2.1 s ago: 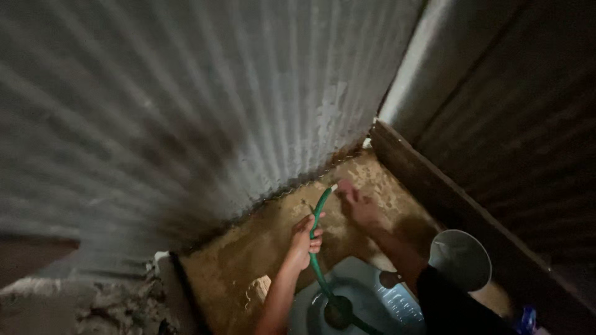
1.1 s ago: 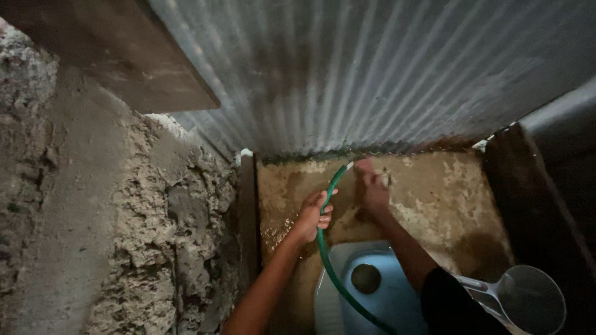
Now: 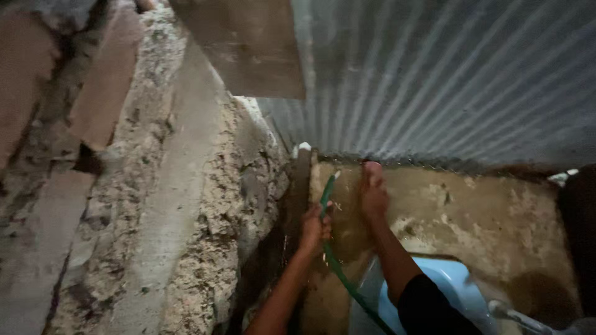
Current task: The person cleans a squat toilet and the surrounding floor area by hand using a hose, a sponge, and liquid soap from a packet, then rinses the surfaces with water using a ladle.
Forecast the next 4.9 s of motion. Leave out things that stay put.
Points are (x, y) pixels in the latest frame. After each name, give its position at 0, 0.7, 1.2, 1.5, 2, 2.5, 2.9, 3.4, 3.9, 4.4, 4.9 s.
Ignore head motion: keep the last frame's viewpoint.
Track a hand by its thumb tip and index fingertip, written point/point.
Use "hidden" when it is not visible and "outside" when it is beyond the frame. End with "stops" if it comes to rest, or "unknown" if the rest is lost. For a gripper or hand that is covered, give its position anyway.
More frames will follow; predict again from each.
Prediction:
green hose: (328, 251) (338, 256) (361, 257) (368, 254) (386, 245) (395, 237) (415, 236) (411, 251) (421, 254) (394, 265) (356, 274)
pink scrubbing sponge: (373, 172) (366, 196) (427, 197) (456, 198) (446, 206) (513, 219) (539, 234) (531, 227) (507, 237) stops
gray plastic ladle: (568, 329) (568, 329) (568, 329) (568, 329) (568, 329) (568, 329) (568, 329) (568, 329) (568, 329) outside (516, 279)
left hand: (319, 205)/(329, 204) (337, 204)/(351, 208) (376, 207)/(389, 214) (388, 203)/(400, 211) (416, 199)/(426, 210) (428, 197)/(437, 207) (447, 197)/(457, 207) (443, 213)/(450, 225) (459, 220)/(467, 232) (435, 234)/(441, 246) (383, 230)/(390, 239)
right hand: (357, 180)/(366, 166) (366, 203)/(367, 187) (416, 210)/(427, 193) (436, 214)/(450, 200) (431, 215)/(439, 200) (475, 217)/(500, 207) (500, 228)/(526, 223) (501, 227)/(525, 221) (475, 232)/(498, 227) (511, 323)/(531, 319) (468, 282)/(470, 277)

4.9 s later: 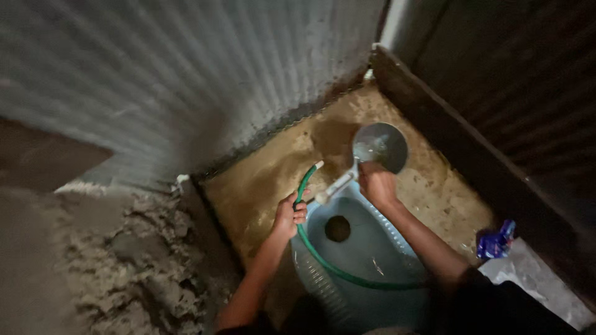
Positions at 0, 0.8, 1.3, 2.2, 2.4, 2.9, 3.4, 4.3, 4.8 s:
green hose: (304, 237) (299, 234) (307, 220) (354, 211) (366, 214) (419, 236) (434, 242) (474, 237) (444, 235)
pink scrubbing sponge: (361, 126) (352, 130) (383, 124) (421, 140) (447, 162) (477, 170) stops
gray plastic ladle: (379, 149) (310, 130) stops
blue soap packet: (495, 242) (495, 242) (495, 242) (495, 242) (495, 242) (545, 217) (568, 231) outside outside
left hand: (295, 192)/(306, 193) (296, 191)/(309, 190) (310, 178)/(323, 181) (367, 168)/(378, 175) (384, 171)/(394, 180) (454, 197)/(461, 208) (469, 199)/(476, 210) (514, 188)/(524, 199) (476, 181)/(488, 191)
right hand: (364, 176)/(362, 172) (348, 138)/(352, 134) (378, 146)/(389, 126) (407, 165)/(409, 152) (426, 185)/(432, 166) (500, 219)/(530, 224) (518, 231)/(537, 220) (565, 196)/outside (550, 194)/outside

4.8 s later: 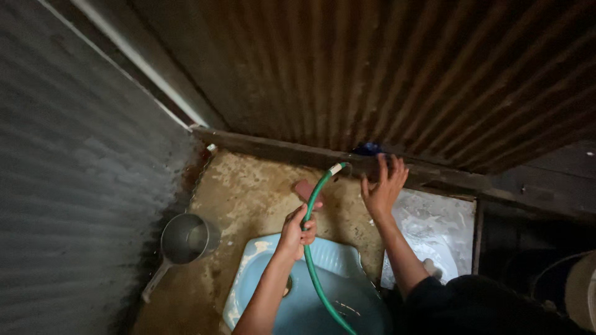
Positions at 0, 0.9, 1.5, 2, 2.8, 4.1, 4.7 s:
green hose: (308, 259) (287, 278) (287, 273) (277, 280) (275, 277) (277, 320) outside
pink scrubbing sponge: (306, 193) (333, 190) (309, 186) (282, 196) (274, 213) (298, 203) (265, 244)
left hand: (304, 206)/(319, 205) (272, 232)/(284, 229) (266, 233)/(278, 228) (256, 242)/(268, 234) (252, 238)/(264, 231) (254, 270)/(269, 268) (234, 314)/(248, 301)
right hand: (363, 178)/(379, 156) (333, 202)/(330, 183) (312, 199)/(313, 185) (288, 206)/(286, 190) (287, 224)/(278, 211) (308, 205)/(304, 188) (281, 235)/(272, 224)

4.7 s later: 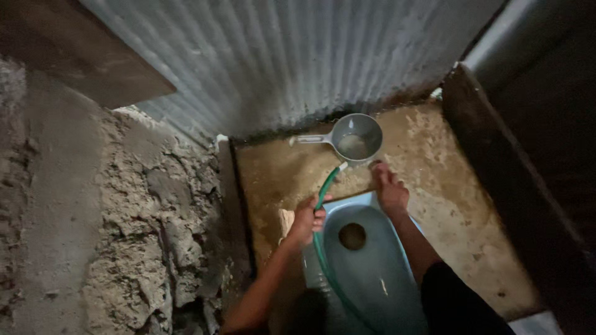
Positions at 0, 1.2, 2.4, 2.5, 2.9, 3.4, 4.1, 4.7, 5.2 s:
green hose: (318, 246) (310, 239) (331, 243) (332, 247) (335, 235) (346, 234) (346, 233) (341, 240) (290, 242)
pink scrubbing sponge: (381, 172) (336, 171) (336, 171) (336, 171) (336, 171) (336, 171) (336, 171) (336, 171) (324, 163)
gray plastic ladle: (355, 138) (422, 188) (427, 201) stops
left hand: (313, 192)/(328, 196) (329, 193)/(341, 201) (356, 202)/(366, 213) (358, 203)/(369, 214) (364, 195)/(372, 207) (374, 192)/(382, 205) (373, 192)/(381, 204) (366, 194)/(376, 207) (289, 195)/(304, 200)
right hand: (382, 180)/(384, 165) (400, 213)/(401, 209) (391, 205)/(392, 203) (391, 205)/(391, 201) (392, 208)/(392, 199) (395, 203)/(397, 205) (387, 208)/(387, 204) (410, 190)/(411, 186) (326, 183)/(332, 167)

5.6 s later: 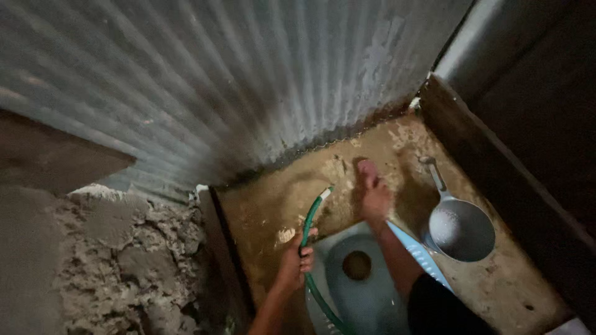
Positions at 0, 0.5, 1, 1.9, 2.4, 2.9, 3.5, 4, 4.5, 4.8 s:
green hose: (310, 281) (307, 255) (309, 248) (315, 249) (313, 269) (297, 287) (284, 302) (300, 305) (318, 292) (324, 293)
pink scrubbing sponge: (368, 173) (345, 142) (330, 148) (356, 146) (334, 176) (272, 222) (235, 225) (278, 213) (315, 204) (353, 196)
left hand: (299, 231)/(315, 230) (290, 208)/(306, 205) (294, 201)/(310, 198) (302, 201)/(319, 199) (290, 225)/(304, 218) (259, 252)/(271, 243) (242, 271)/(254, 262) (265, 261)/(281, 253) (298, 240)/(314, 237) (307, 238)/(323, 236)
right hand: (355, 189)/(362, 175) (345, 158)/(355, 141) (332, 166)/(339, 151) (363, 165)/(367, 151) (350, 190)/(344, 175) (301, 221)/(298, 203) (267, 218)/(264, 204) (305, 214)/(300, 199) (330, 214)/(329, 198) (360, 205)/(361, 194)

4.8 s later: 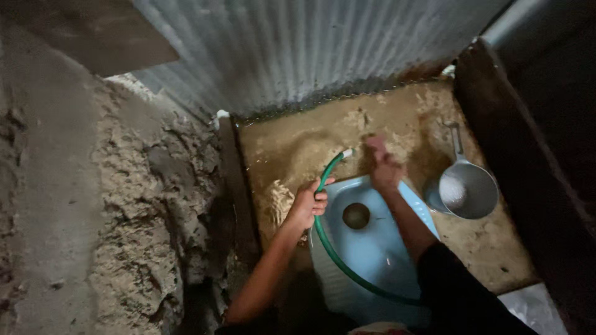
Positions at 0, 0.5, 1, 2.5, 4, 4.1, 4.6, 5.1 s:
green hose: (320, 233) (330, 228) (330, 215) (323, 180) (275, 213) (284, 213) (311, 208) (330, 214)
pink scrubbing sponge: (376, 147) (359, 162) (392, 139) (369, 94) (277, 161) (294, 149) (365, 139) (411, 145)
left hand: (316, 179)/(331, 181) (330, 173)/(345, 176) (336, 165)/(350, 169) (313, 132)/(328, 134) (250, 166)/(266, 165) (264, 164)/(281, 164) (309, 158)/(324, 161) (339, 162)/(353, 169)
right hand: (368, 165)/(372, 155) (355, 173)/(356, 157) (378, 158)/(388, 144) (367, 115)/(374, 96) (286, 172)/(277, 159) (304, 158)/(299, 144) (369, 155)/(370, 139) (392, 162)/(408, 142)

